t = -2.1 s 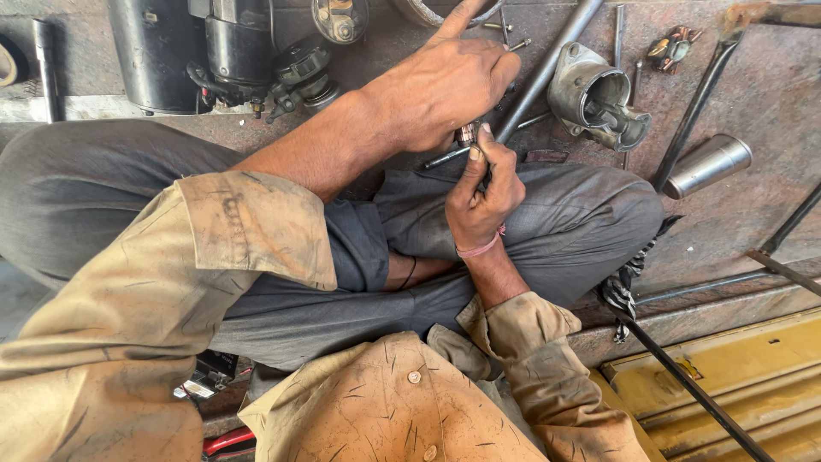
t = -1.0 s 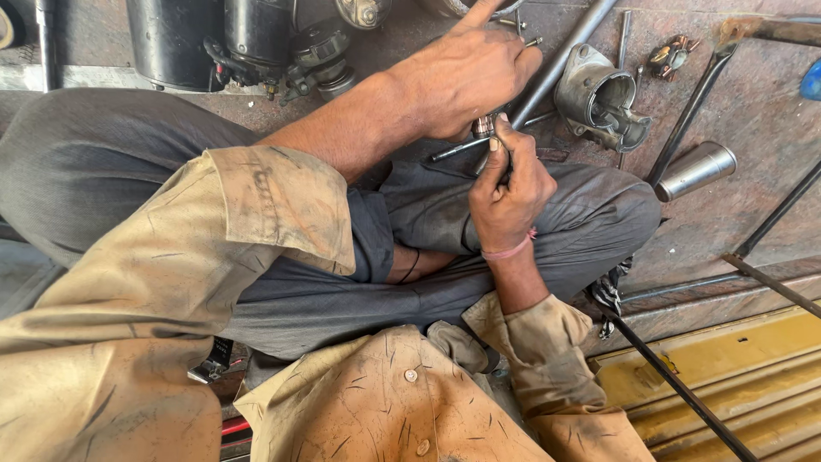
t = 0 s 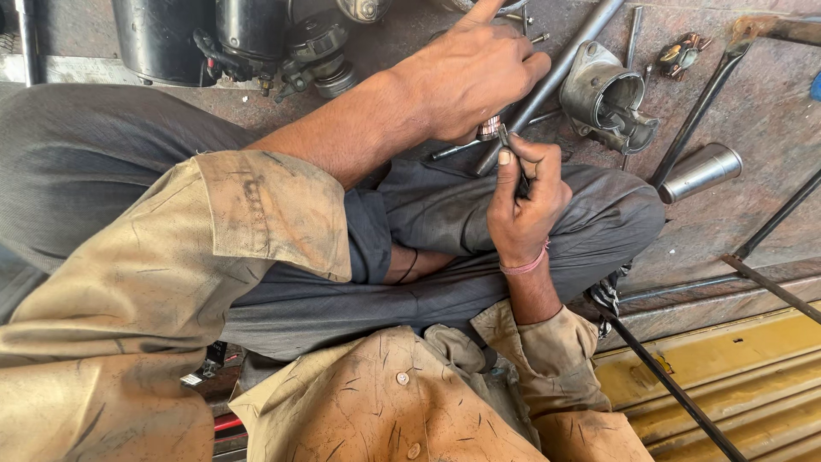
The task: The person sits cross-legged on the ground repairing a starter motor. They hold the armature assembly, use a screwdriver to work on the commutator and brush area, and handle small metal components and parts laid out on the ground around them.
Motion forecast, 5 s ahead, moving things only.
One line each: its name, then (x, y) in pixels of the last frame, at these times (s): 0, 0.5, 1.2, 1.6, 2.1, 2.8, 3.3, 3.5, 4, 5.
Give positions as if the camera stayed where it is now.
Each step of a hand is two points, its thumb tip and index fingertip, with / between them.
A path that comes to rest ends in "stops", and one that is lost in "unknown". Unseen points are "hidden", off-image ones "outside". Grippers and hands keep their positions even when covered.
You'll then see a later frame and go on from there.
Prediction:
left hand: (491, 97)/(519, 76) (506, 102)/(522, 74) (498, 104)/(519, 75) (493, 109)/(517, 74) (484, 111)/(518, 77) (483, 116)/(516, 78) (484, 115)/(518, 77) (485, 116)/(517, 76) (480, 115)/(518, 74) (491, 111)/(519, 73)
right hand: (507, 148)/(515, 143) (503, 141)/(509, 136) (499, 142)/(504, 138) (500, 139)/(505, 134) (504, 149)/(509, 139) (504, 137)/(504, 131) (505, 134)/(506, 126) (506, 149)/(509, 140) (502, 148)/(505, 134) (503, 137)/(509, 132)

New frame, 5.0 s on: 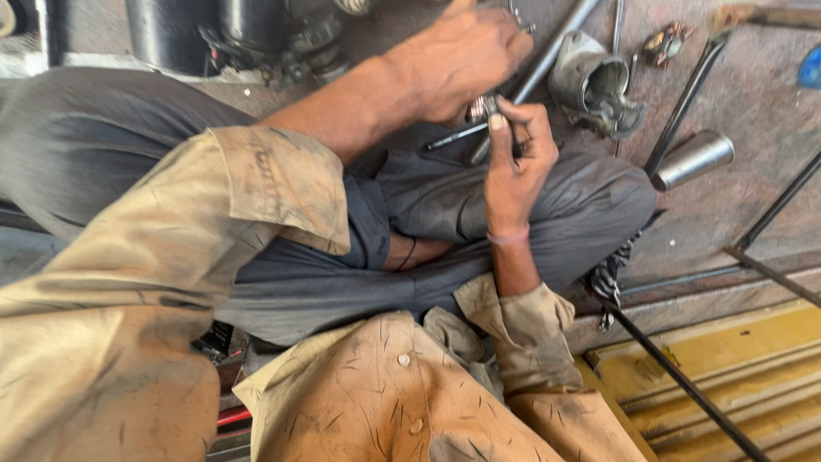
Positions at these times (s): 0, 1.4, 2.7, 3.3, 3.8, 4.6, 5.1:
small flat metal scraping tool: (504, 123) (497, 127) (514, 119) (496, 124) (490, 124) stops
left hand: (480, 94)/(504, 55) (474, 96)/(503, 54) (472, 85)/(508, 55) (483, 86)/(506, 56) (466, 83)/(502, 49) (467, 92)/(500, 51) (474, 94)/(500, 52)
right hand: (492, 118)/(497, 113) (500, 134)/(496, 110) (515, 127)/(519, 112) (492, 125)/(501, 118) (489, 123)/(493, 118) (485, 122)/(490, 118) (484, 119)/(489, 113)

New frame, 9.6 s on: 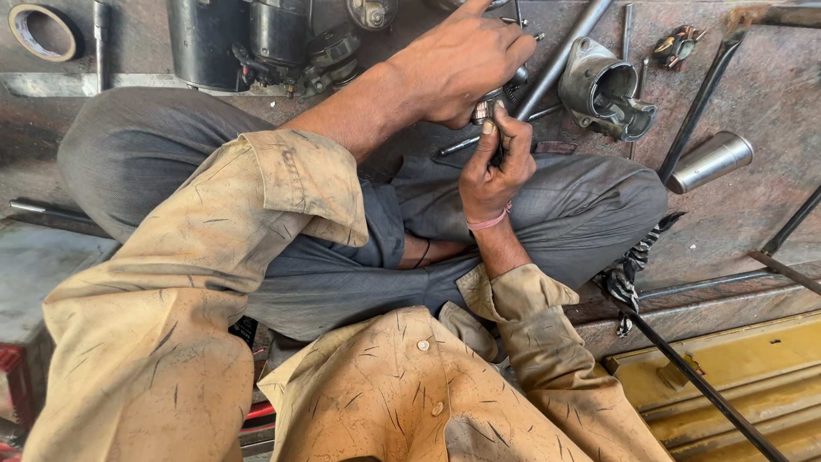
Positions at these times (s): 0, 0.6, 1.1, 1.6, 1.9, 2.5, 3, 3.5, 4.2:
small flat metal scraping tool: (498, 132) (500, 134) (501, 133) (502, 132) (499, 131) (496, 125) (498, 126) (502, 125) (524, 115)
right hand: (493, 121)/(496, 111) (496, 126)/(498, 111) (494, 124)/(505, 118) (494, 130)/(507, 116) (494, 132)/(500, 136) (492, 126)/(495, 131) (496, 121)/(499, 129) (499, 121)/(503, 128) (528, 123)/(525, 120)

